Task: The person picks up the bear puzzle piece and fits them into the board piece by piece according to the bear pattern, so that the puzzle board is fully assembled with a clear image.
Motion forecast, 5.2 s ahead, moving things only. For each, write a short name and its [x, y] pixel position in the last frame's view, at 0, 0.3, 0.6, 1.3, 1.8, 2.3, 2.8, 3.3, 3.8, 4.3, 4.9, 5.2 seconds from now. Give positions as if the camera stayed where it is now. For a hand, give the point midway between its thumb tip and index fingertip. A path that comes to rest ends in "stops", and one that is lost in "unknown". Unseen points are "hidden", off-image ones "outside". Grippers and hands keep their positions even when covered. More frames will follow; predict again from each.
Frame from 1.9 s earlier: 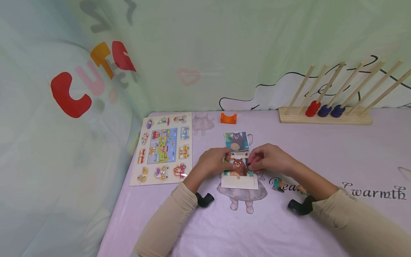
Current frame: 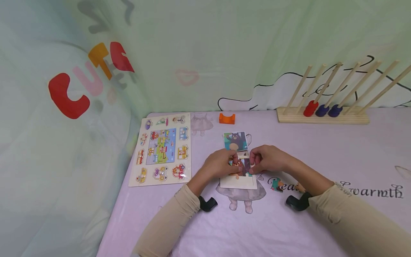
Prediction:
left hand: [247, 167] [247, 167] [248, 167] [237, 161] stops
right hand: [259, 168] [259, 168] [260, 168] [261, 166] [266, 168] [280, 179] [281, 178] [283, 176] [283, 178] [285, 177] [287, 179] [288, 178]

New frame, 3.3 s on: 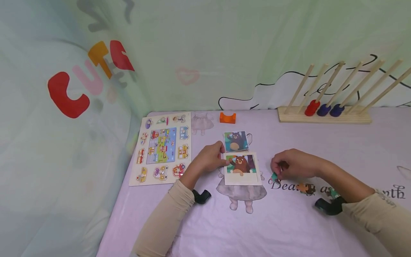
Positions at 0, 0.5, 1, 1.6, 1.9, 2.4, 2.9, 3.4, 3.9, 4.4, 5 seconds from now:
turquoise corner puzzle piece: [275, 177] [277, 177] [278, 177] [279, 178] [280, 178] [278, 177] [268, 173] [255, 171] [245, 172] [236, 173] [232, 174]
right hand: [284, 176] [284, 178] [286, 177] [288, 179] [289, 178] [288, 176] [278, 172] [263, 170] [254, 170] [247, 170] [244, 171]

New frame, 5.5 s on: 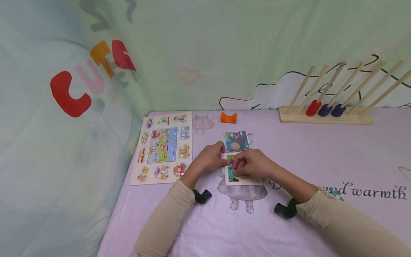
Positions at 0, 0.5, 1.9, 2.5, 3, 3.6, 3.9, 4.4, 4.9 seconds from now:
right hand: [244, 172] [244, 172] [246, 172] [246, 172] [246, 173] [247, 174] [249, 173] [273, 169] [298, 179]

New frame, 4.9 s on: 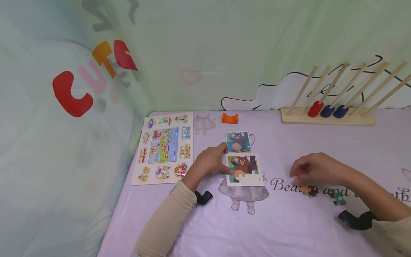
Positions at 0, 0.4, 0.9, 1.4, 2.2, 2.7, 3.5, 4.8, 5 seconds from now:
orange and brown puzzle piece: [309, 191] [307, 190] [307, 190] [305, 189] [305, 189] [304, 187] [281, 177] [246, 177] [245, 177]
right hand: [300, 180] [312, 187] [313, 189] [312, 188] [313, 188] [312, 185] [289, 176] [259, 175] [258, 175]

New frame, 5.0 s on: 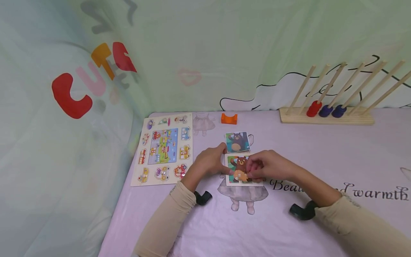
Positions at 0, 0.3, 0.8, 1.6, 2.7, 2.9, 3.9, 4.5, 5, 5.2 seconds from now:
right hand: [257, 175] [256, 175] [255, 175] [256, 171] [257, 173] [257, 173] [259, 174] [259, 173] [290, 170] [306, 173]

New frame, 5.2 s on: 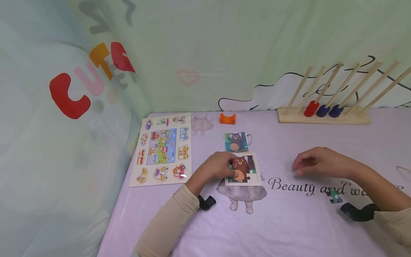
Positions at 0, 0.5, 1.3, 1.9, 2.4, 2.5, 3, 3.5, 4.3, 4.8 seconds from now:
green and teal puzzle piece: [335, 196] [335, 196] [327, 186] [326, 184] [323, 181] [321, 181] [301, 179] [281, 178] [259, 178] [253, 176]
right hand: [303, 172] [326, 178] [332, 181] [333, 183] [329, 177] [326, 175] [306, 173] [289, 174] [268, 174] [263, 172]

